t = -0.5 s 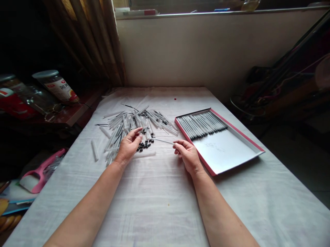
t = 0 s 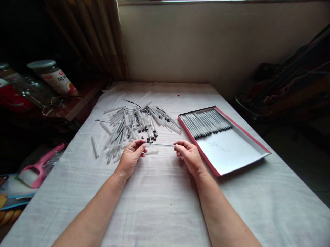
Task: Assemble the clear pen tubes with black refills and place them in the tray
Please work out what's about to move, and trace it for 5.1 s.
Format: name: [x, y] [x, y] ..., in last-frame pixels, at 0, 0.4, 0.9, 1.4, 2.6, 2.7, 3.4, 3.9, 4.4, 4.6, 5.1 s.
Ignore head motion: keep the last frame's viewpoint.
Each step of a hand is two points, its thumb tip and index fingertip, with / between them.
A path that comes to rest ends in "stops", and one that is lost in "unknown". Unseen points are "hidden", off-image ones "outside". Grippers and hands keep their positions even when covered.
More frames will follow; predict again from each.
clear pen with black refill: [163, 145] [162, 147] [161, 151] [163, 146] [202, 119] [202, 118] hidden hidden hidden hidden hidden
thin black pen refill: hidden hidden hidden hidden hidden hidden [160, 121] [172, 125] [159, 136] [159, 135] [166, 129]
left hand: [148, 145]/[145, 143] [150, 147]/[148, 145] [153, 151]/[151, 149] [150, 146]/[147, 142] [151, 148]/[150, 147] [150, 148]/[150, 146] [145, 145]/[149, 149] [147, 146]/[150, 148] [148, 148]/[150, 141] [148, 148]/[150, 142] [144, 148]/[148, 139]
right hand: [176, 146]/[174, 145] [173, 148]/[171, 147] [169, 152]/[167, 152] [172, 147]/[169, 147] [205, 124]/[202, 122] [206, 124]/[203, 121] [162, 126]/[164, 126] [179, 126]/[179, 126] [162, 139]/[163, 139] [164, 135]/[163, 135] [170, 130]/[171, 131]

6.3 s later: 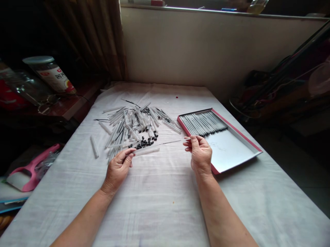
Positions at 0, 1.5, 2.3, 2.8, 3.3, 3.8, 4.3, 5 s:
clear pen tube: [143, 148] [148, 150] [153, 153] [153, 155] [153, 156] stops
small black pen end piece: hidden [161, 135] [165, 149] [166, 152] [165, 156] hidden hidden hidden
left hand: [133, 155]/[135, 151] [139, 157]/[140, 152] [142, 160]/[144, 156] stops
right hand: [192, 135]/[191, 137] [162, 138]/[161, 138] [165, 152]/[166, 150] [165, 154]/[165, 152] [165, 154]/[165, 157] [165, 153]/[166, 158] [166, 153]/[167, 162] [165, 154]/[166, 162]

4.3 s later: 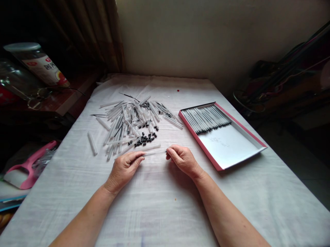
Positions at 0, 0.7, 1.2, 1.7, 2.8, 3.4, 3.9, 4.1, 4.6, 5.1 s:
clear pen tube: [154, 154] [154, 154] [154, 153] [154, 153] [154, 151] [155, 151] [159, 147] [164, 146] [170, 137] [172, 136]
small black pen end piece: hidden hidden [167, 150] [167, 151] [169, 149] [169, 148] [173, 145] hidden hidden hidden
left hand: [143, 158]/[145, 155] [142, 159]/[145, 155] [142, 158]/[144, 155] [142, 159]/[145, 155] [142, 156]/[142, 153] [142, 156]/[142, 153] [146, 152]/[146, 148] [153, 148]/[154, 142] [149, 129]/[152, 130] [148, 128]/[147, 121]
right hand: [168, 150]/[168, 159] [167, 151]/[167, 159] [168, 152]/[166, 151] [167, 153]/[166, 151] [170, 148]/[170, 154] [170, 147]/[170, 154] [173, 144]/[172, 149] [174, 143]/[173, 144] [181, 137]/[179, 139] [183, 137]/[179, 138]

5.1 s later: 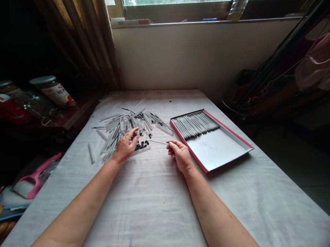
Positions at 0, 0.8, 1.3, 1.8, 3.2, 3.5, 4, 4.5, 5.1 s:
clear pen tube: [160, 142] [152, 148] [150, 149] [150, 150] [196, 117] [194, 120] hidden hidden hidden
pile of clear pen tubes and black parts: [127, 131] [127, 131] [127, 131] [127, 131] [127, 131] [127, 131] [127, 131] [127, 134] [128, 138]
clear pen cap: [138, 132] [138, 146] [139, 147] [139, 149] hidden hidden hidden hidden hidden
left hand: [139, 136]/[139, 130] [142, 147]/[139, 145] [142, 147]/[140, 148] [139, 146]/[141, 150] [141, 145]/[141, 145] [141, 146]/[142, 146] [140, 146]/[142, 147] [113, 118]/[110, 114] [126, 120]/[124, 119]
right hand: [169, 142]/[167, 143] [161, 149]/[159, 148] [158, 152]/[155, 151] [159, 153]/[156, 151] [201, 120]/[202, 121] [196, 125]/[197, 125] [190, 119]/[189, 118] [147, 114]/[151, 112] [135, 122]/[137, 119]

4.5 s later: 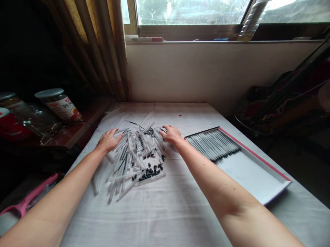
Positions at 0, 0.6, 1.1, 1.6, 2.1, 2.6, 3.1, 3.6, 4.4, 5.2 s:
pile of clear pen tubes and black parts: [136, 152] [137, 157] [146, 162] [145, 164] [144, 167] [145, 167] [144, 167] [147, 171] [144, 173] [148, 173]
left hand: [121, 135]/[118, 130] [136, 137]/[132, 135] [145, 155]/[142, 147] [129, 126]/[134, 122] [132, 128]/[131, 127] [134, 125]/[134, 125] [134, 125]/[134, 127] [156, 142]/[153, 140] [115, 151]/[116, 148] [136, 165]/[136, 158]
right hand: [160, 131]/[162, 128] [145, 140]/[147, 136] [156, 161]/[155, 154] [171, 140]/[170, 135] [165, 143]/[167, 142] [165, 145]/[167, 144] [167, 158]/[168, 161] [170, 162]/[170, 163] [179, 171]/[177, 164] [165, 188]/[165, 181]

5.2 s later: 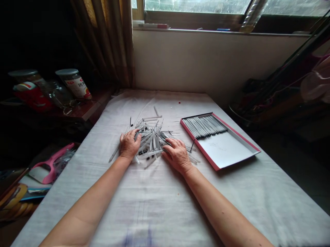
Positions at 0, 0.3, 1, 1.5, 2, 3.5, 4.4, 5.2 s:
clear pen tube: hidden hidden [160, 153] [161, 148] [164, 151] [145, 138] [158, 155] [159, 154]
thin black pen refill: [192, 146] [192, 146] [191, 146] [188, 142] [184, 142] hidden hidden hidden
small black pen end piece: hidden hidden hidden hidden hidden [150, 155] [172, 151] [170, 151]
left hand: [140, 134]/[140, 130] [140, 136]/[141, 131] [151, 156]/[155, 153] [152, 152]/[157, 147] [155, 157]/[158, 153] [136, 147]/[137, 143] [147, 161]/[152, 156] [149, 160]/[154, 156]
right hand: [162, 152]/[162, 148] [174, 146]/[171, 146] [196, 147]/[191, 142] [190, 141]/[188, 139] [187, 141]/[206, 128] [151, 157]/[148, 159] [174, 152]/[172, 150] [171, 152]/[168, 150]

